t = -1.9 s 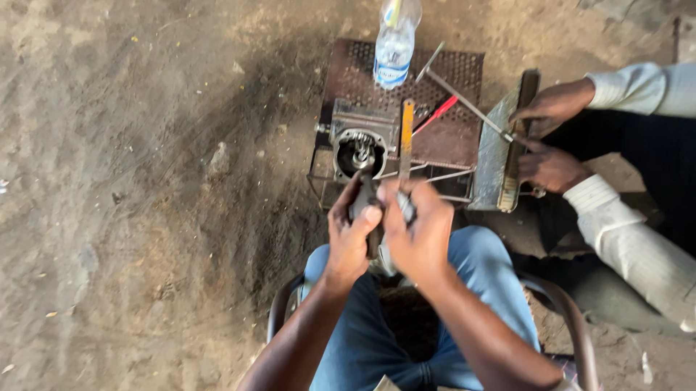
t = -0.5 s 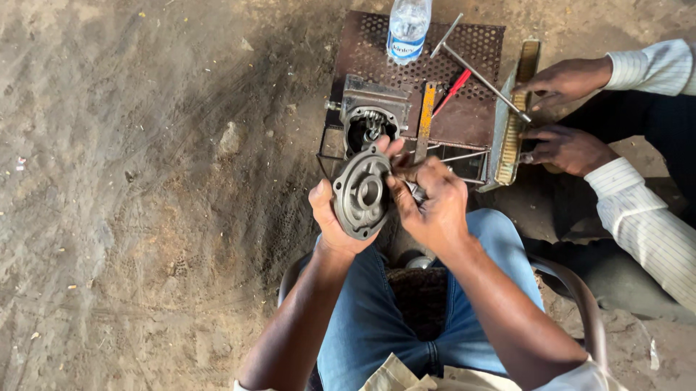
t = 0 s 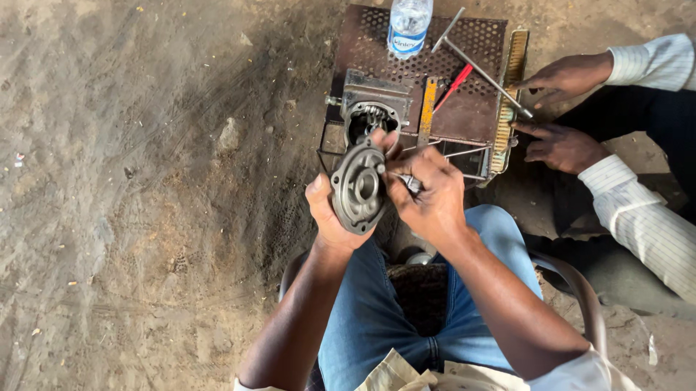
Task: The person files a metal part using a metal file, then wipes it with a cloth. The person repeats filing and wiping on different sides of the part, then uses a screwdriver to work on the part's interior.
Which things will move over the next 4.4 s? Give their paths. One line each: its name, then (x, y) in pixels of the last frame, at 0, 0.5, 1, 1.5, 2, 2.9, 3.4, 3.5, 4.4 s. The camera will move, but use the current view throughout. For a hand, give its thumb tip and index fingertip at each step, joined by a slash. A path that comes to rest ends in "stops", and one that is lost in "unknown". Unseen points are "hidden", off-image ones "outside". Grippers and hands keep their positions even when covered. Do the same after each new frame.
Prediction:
round metal cover plate: (360, 188) (363, 185) (363, 187) (376, 196) (371, 191) (365, 182) (357, 176) (360, 183) (378, 189)
grey-white cloth rag: (409, 185) (410, 184) (403, 189) (396, 260) (407, 207) (381, 217) (405, 230) (398, 232) (409, 189)
left hand: (316, 175)/(375, 144) (324, 175)/(385, 135) (324, 175)/(383, 135) (364, 210)/(392, 148) (339, 183)/(396, 141) (329, 172)/(382, 142) (318, 168)/(364, 135) (326, 166)/(368, 135) (366, 188)/(388, 143)
right hand: (392, 176)/(393, 166) (393, 174)/(404, 170) (379, 207)/(373, 190) (400, 198)/(391, 198) (393, 204)/(393, 191) (358, 219)/(359, 196) (408, 198)/(400, 191) (401, 198)/(394, 186) (390, 185)/(397, 173)

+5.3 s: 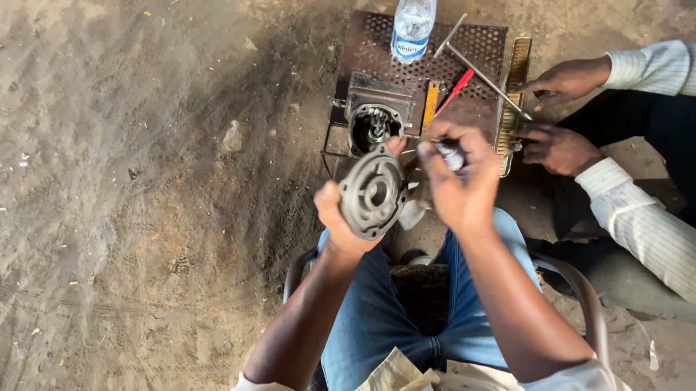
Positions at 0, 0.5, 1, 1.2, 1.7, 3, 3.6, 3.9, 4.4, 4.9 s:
round metal cover plate: (373, 193) (359, 183) (349, 173) (351, 174) (364, 182) (358, 178) (361, 183) (367, 181) (371, 181) (373, 195)
grey-white cloth rag: (446, 161) (424, 184) (397, 239) (398, 231) (404, 222) (422, 211) (391, 184) (396, 177) (376, 225) (388, 214)
left hand: (323, 180)/(386, 143) (299, 170)/(370, 134) (293, 165)/(358, 122) (295, 164)/(362, 124) (314, 166)/(377, 130) (310, 166)/(369, 127) (320, 169)/(375, 132) (330, 175)/(378, 133) (342, 189)/(388, 137) (345, 180)/(390, 144)
right hand: (424, 142)/(433, 134) (400, 177)/(395, 158) (378, 222)/(379, 209) (373, 225)/(374, 211) (376, 218)/(379, 207) (452, 180)/(453, 169) (395, 225)/(394, 181) (395, 223)/(392, 184) (391, 231)/(401, 219) (389, 232)/(388, 226)

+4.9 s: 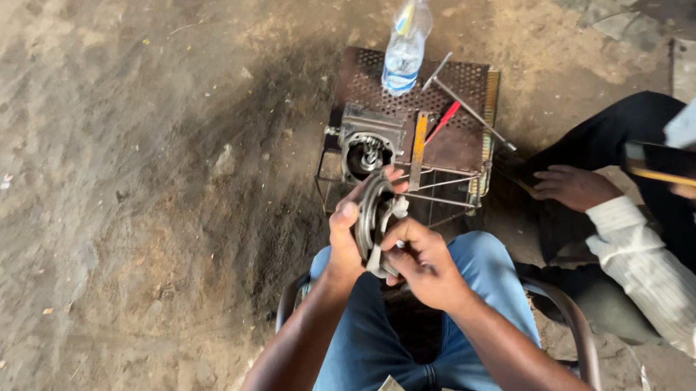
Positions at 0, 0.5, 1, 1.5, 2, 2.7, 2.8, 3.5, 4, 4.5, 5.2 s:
round metal cover plate: (373, 215) (374, 222) (418, 247) (414, 250) (435, 237) (412, 162) (410, 163) (388, 153) (382, 152) (382, 154) (391, 156)
grey-white cloth rag: (386, 234) (415, 240) (441, 218) (430, 266) (506, 170) (466, 129) stops
left hand: (347, 200)/(388, 166) (356, 186)/(389, 183) (380, 205)/(385, 203) (372, 204)/(413, 193) (393, 207)/(433, 204) (349, 160)/(384, 148) (352, 159)/(385, 149) (370, 156)/(364, 153) (369, 158)/(363, 156) (369, 159)/(361, 154) (359, 158)/(348, 151)
right hand: (388, 251)/(387, 245) (427, 227)/(446, 217) (449, 205)/(450, 193) (448, 190)/(452, 189) (555, 114)/(571, 135) (478, 95)/(499, 83) (463, 92)/(469, 94) (392, 151)/(386, 146) (388, 150)/(384, 147) (388, 152)/(384, 150) (439, 151)/(446, 126)

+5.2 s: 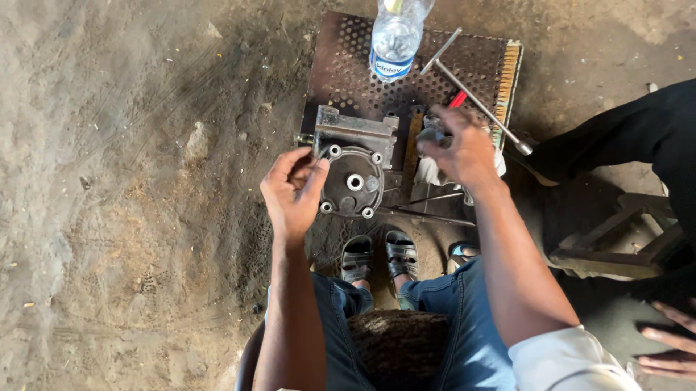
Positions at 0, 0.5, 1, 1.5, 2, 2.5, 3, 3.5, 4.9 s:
round metal cover plate: (351, 181) (339, 183) (339, 183) (339, 183) (333, 179) stops
red-handled screwdriver: (456, 102) (446, 103) (438, 101) (442, 94) (391, 149) (374, 159) (366, 158) (347, 169) (348, 172)
left hand: (323, 162)/(311, 150) (358, 230)/(321, 136) (347, 234)/(320, 144) (346, 240)/(325, 148) (350, 220)/(329, 134) stops
right hand: (426, 144)/(436, 112) (438, 112)/(449, 109) (426, 117)/(462, 91) (445, 99)/(497, 45) (395, 159)/(442, 114) (381, 168)/(407, 136) (383, 171)/(396, 142) (371, 180)/(381, 158) (368, 184)/(378, 163)

